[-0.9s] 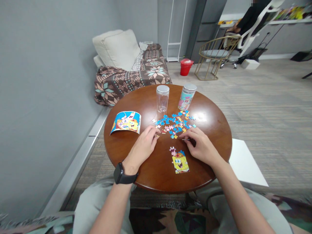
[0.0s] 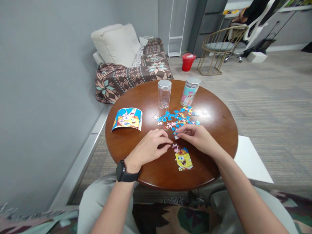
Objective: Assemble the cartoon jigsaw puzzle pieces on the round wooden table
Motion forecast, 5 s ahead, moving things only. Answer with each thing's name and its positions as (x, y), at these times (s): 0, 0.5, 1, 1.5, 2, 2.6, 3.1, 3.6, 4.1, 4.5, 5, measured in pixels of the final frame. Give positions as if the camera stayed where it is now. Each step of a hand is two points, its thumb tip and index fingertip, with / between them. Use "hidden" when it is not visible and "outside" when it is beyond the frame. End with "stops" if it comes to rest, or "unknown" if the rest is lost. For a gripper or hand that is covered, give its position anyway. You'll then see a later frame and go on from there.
white and blue puzzle piece: (176, 137) (175, 140) (175, 143) stops
left hand: (168, 145)/(172, 145) (170, 150)/(174, 150) (170, 150)/(174, 151) (170, 150)/(173, 151) (169, 146)/(172, 145) (154, 136)/(158, 133) (157, 134)/(160, 136) (158, 134)/(161, 136) (159, 135)/(163, 131) (155, 133)/(160, 132) (159, 135)/(160, 136)
right hand: (176, 134)/(175, 134) (176, 136)/(173, 137) (176, 139)/(172, 140) (175, 139)/(172, 142) (192, 129)/(183, 129) (191, 128)/(187, 126) (195, 128)/(192, 120) (189, 131)/(180, 125) (189, 130)/(182, 127) (203, 126)/(206, 121) (210, 125)/(214, 122)

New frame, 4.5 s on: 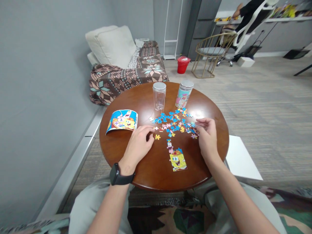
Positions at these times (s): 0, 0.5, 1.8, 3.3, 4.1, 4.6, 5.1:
right hand: (197, 127)/(199, 122) (203, 126)/(207, 123) (207, 127)/(212, 125) (206, 128)/(212, 125) stops

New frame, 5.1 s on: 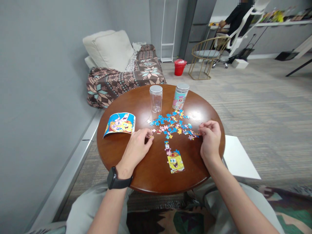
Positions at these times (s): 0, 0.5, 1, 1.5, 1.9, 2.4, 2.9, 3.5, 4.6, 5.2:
left hand: (151, 138)/(152, 139) (151, 138)/(153, 137) (151, 138)/(153, 137) (151, 139)/(153, 138) (152, 138)/(153, 139) (151, 137)/(154, 135) (156, 140)/(158, 133) (161, 147)/(169, 145) (153, 139)/(156, 140) (159, 143)/(164, 137)
right hand: (201, 129)/(206, 126) (201, 128)/(206, 126) (201, 128)/(206, 126) (200, 128)/(206, 126) (201, 128)/(205, 126) (197, 129)/(199, 125) (184, 134)/(182, 126) (177, 141)/(165, 140) (183, 133)/(177, 128) (174, 139)/(166, 135)

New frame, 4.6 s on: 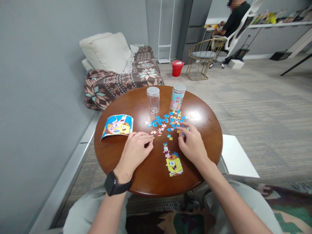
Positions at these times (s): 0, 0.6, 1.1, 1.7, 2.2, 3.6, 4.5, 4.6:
left hand: (151, 140)/(155, 141) (157, 145)/(162, 139) (155, 143)/(159, 136) (154, 143)/(156, 135) stops
right hand: (181, 134)/(174, 129) (172, 140)/(164, 137) (175, 136)/(171, 127) (178, 134)/(173, 129) (178, 134)/(169, 132) (175, 134)/(178, 129) (186, 130)/(185, 129) (195, 127)/(195, 126)

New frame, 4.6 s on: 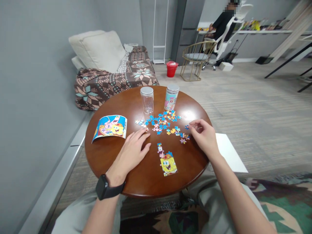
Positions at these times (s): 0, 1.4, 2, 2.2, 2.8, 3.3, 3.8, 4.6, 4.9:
left hand: (149, 143)/(150, 136) (148, 143)/(151, 137) (145, 142)/(149, 136) (149, 145)/(154, 138) (147, 143)/(151, 139) (147, 144)/(152, 138) (142, 141)/(146, 144) (144, 140)/(148, 141) (144, 141)/(148, 140)
right hand: (188, 127)/(188, 126) (191, 137)/(182, 137) (186, 141)/(175, 145) (186, 141)/(175, 143) (186, 140)/(176, 144) (188, 137)/(178, 139) (187, 136)/(178, 139) (184, 138)/(177, 140) (179, 140)/(176, 139)

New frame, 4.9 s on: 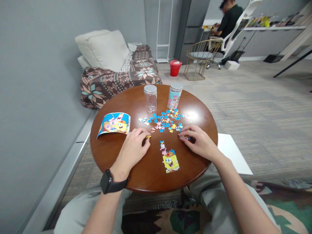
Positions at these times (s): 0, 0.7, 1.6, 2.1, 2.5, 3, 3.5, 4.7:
right hand: (182, 138)/(178, 137) (187, 136)/(179, 136) (193, 140)/(180, 135) (197, 135)/(185, 134) (200, 134)/(191, 131) (201, 133)/(193, 130) (202, 132)/(192, 130) (196, 131)/(192, 127)

